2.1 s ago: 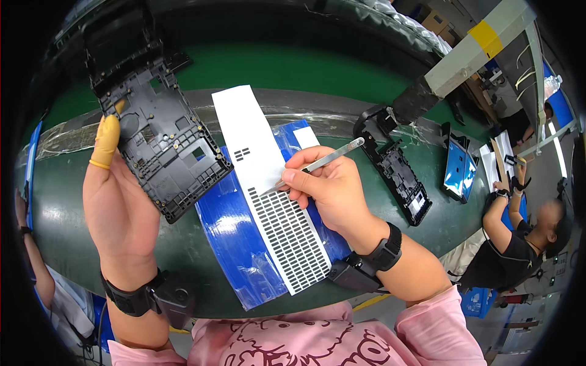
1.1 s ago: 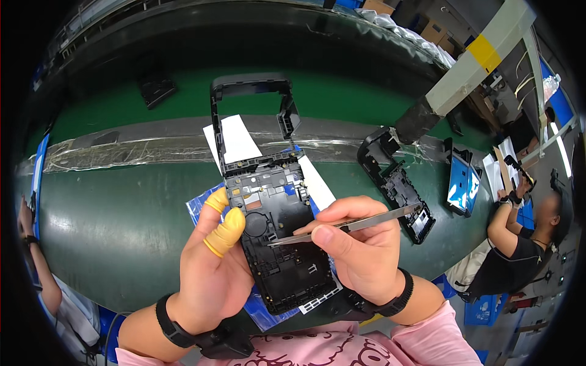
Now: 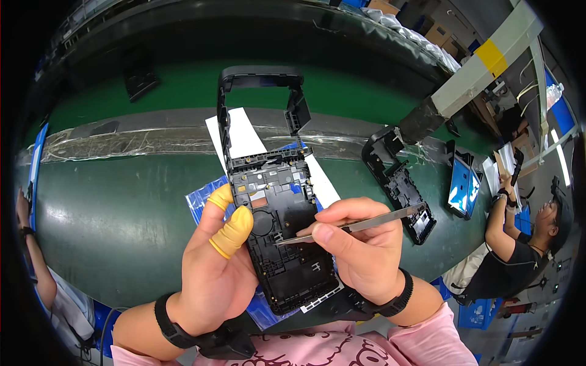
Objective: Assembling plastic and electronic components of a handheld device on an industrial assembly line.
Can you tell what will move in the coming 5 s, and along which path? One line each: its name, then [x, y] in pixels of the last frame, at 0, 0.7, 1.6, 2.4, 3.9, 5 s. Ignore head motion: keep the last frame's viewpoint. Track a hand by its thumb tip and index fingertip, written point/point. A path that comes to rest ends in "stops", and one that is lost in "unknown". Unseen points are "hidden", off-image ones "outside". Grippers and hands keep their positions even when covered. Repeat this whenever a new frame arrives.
metal tweezers: [352, 227] [351, 222] [355, 228] [397, 176] [330, 182] [335, 210]
black plastic device housing: [277, 201] [281, 200] [280, 205] [243, 72] hidden [154, 88]
black plastic device housing: hidden hidden hidden hidden [196, 132] [223, 176]
left hand: [240, 207]/[263, 179] [240, 207]/[257, 177] [246, 213]/[260, 181] [225, 48]/[224, 54] [152, 118]/[172, 104] [202, 190]/[207, 159]
right hand: [321, 234]/[321, 213] [327, 230]/[324, 206] [321, 236]/[321, 214] [396, 170]/[391, 158] [296, 192]/[293, 193] [314, 220]/[314, 196]

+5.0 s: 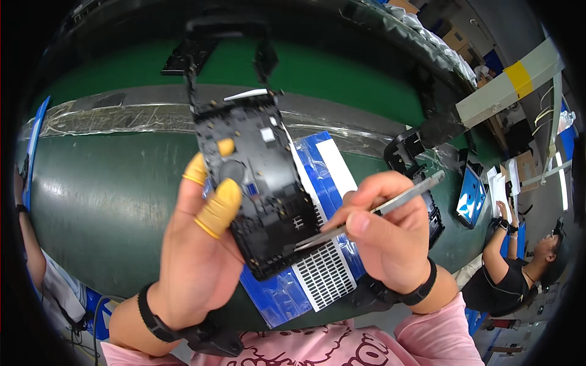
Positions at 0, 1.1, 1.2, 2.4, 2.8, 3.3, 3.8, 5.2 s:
metal tweezers: [374, 213] [363, 222] [362, 223] [331, 177] [363, 188] [368, 220] [366, 220] [419, 175]
black plastic device housing: [252, 165] hidden hidden [161, 147] [206, 153] [293, 201] [291, 201] [285, 41]

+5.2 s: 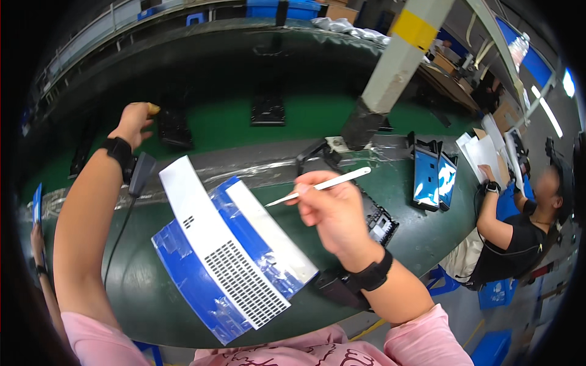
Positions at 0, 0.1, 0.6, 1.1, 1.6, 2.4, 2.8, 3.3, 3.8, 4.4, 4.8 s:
metal tweezers: [319, 187] [303, 194] [287, 207] [274, 210] [260, 205] [262, 211] [254, 251] [252, 252] [253, 251] [254, 228] [255, 208]
black plastic device housing: [268, 103] [268, 103] [246, 103] [146, 223] [128, 219] [129, 218] [190, 233] [192, 233] [192, 233] [182, 222] [133, 222]
left hand: [150, 111]/[151, 107] [151, 88]/[146, 79] [228, 82]/[224, 80] [118, 202]/[139, 191] [107, 220]/[121, 201] [126, 225]/[131, 203] [163, 245]/[179, 221] [164, 249]/[177, 224] [163, 250]/[176, 224] [196, 269]/[162, 214] [122, 218]/[128, 195]
right hand: [301, 187]/[300, 181] [282, 198]/[281, 194] [264, 218]/[257, 218] [250, 221]/[254, 223] [239, 220]/[242, 214] [243, 223]/[245, 219] [238, 262]/[235, 244] [239, 261]/[235, 245] [239, 261]/[236, 245] [245, 232]/[246, 221] [240, 219]/[239, 211]

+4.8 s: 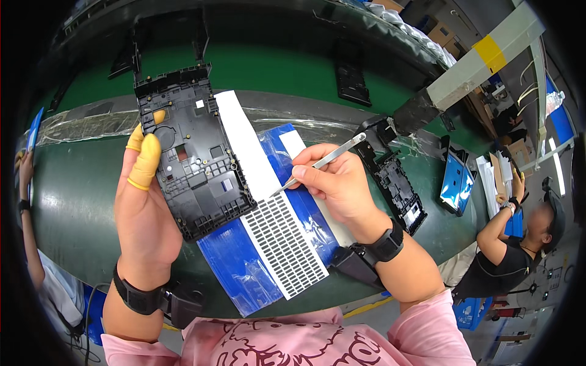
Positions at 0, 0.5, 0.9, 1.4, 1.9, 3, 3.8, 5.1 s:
metal tweezers: [319, 164] [316, 168] [346, 180] [335, 198] [334, 199] [413, 156] [337, 156] [343, 212]
black plastic device housing: [190, 142] [191, 142] [234, 167] [268, 184] [267, 185] [245, 162] hidden [112, 69]
black plastic device housing: [352, 75] [352, 75] [352, 75] [352, 75] [352, 75] [352, 75] [255, 48] [268, 175]
left hand: [153, 140]/[165, 113] [152, 145]/[168, 126] [200, 162]/[216, 148] [226, 196]/[249, 177] [228, 199]/[249, 177] [239, 173]/[238, 146] [253, 21]/[245, 15] [253, 189]/[249, 149]
right hand: [298, 171]/[297, 163] [289, 176]/[288, 169] [336, 186]/[332, 165] [316, 204]/[311, 184] [314, 203]/[312, 184] [420, 147]/[414, 138] [317, 158]/[314, 155] [322, 220]/[319, 197]

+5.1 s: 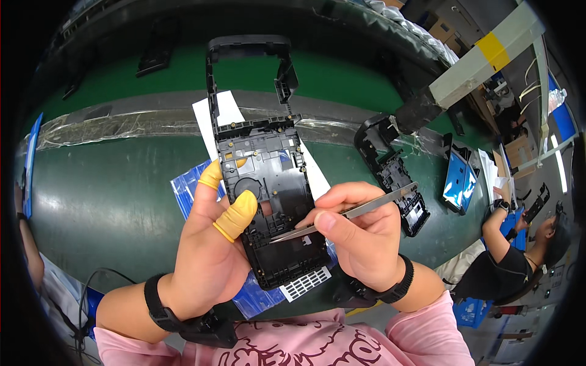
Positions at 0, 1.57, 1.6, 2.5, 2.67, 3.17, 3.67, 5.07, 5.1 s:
metal tweezers: [344, 215] [342, 198] [342, 189] [323, 168] [337, 170] [346, 202] [342, 204] [348, 162] [345, 163]
black plastic device housing: [267, 178] [250, 173] [232, 161] [147, 124] [186, 136] [275, 184] [276, 186] [74, 86] [74, 86]
black plastic device housing: hidden [366, 76] [366, 76] [366, 76] [366, 76] [366, 76] [366, 76] [328, 69] [326, 68]
left hand: [253, 192]/[249, 151] [248, 236]/[206, 134] [239, 228]/[192, 127] [85, 144]/[94, 102] [137, 125]/[166, 99] [237, 178]/[264, 154] [232, 179]/[265, 156] [307, 58]/[290, 66] [306, 60]/[290, 69]
right hand: [323, 223]/[321, 199] [332, 195]/[326, 181] [337, 185]/[331, 174] [299, 175]/[295, 167] [318, 176]/[314, 164] [330, 207]/[325, 186] [324, 208]/[319, 190] [325, 162]/[322, 156] [322, 163]/[319, 157]

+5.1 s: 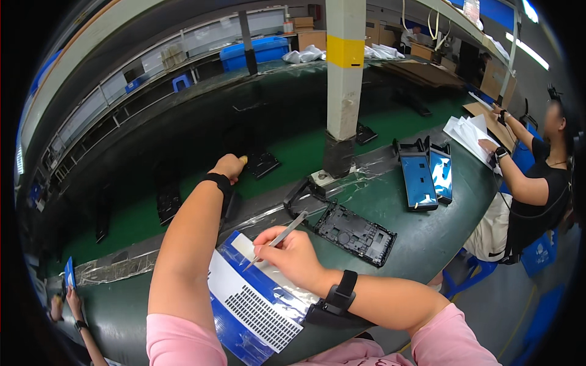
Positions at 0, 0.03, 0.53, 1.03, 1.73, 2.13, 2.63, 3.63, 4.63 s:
metal tweezers: [277, 240] [276, 241] [256, 255] [264, 264] [259, 261] [259, 263] [235, 279] [240, 285] [255, 265]
black plastic device housing: [258, 161] [256, 161] [159, 210] [126, 283] [156, 269] [164, 262] [190, 276] [197, 277] [155, 263]
left hand: [242, 159]/[234, 172] [243, 161]/[236, 174] [143, 208]/[145, 203] [119, 264]/[124, 253] [150, 280]/[158, 265] [158, 282]/[158, 266] [186, 293]/[185, 271] [213, 315]/[189, 275] [150, 282]/[153, 265]
right hand: [257, 249]/[255, 244] [255, 250]/[254, 246] [245, 269]/[242, 266] [255, 275]/[253, 273] [248, 271]/[247, 264] [249, 273]/[248, 267] [229, 289]/[223, 276] [230, 296]/[225, 287] [243, 277]/[241, 273]

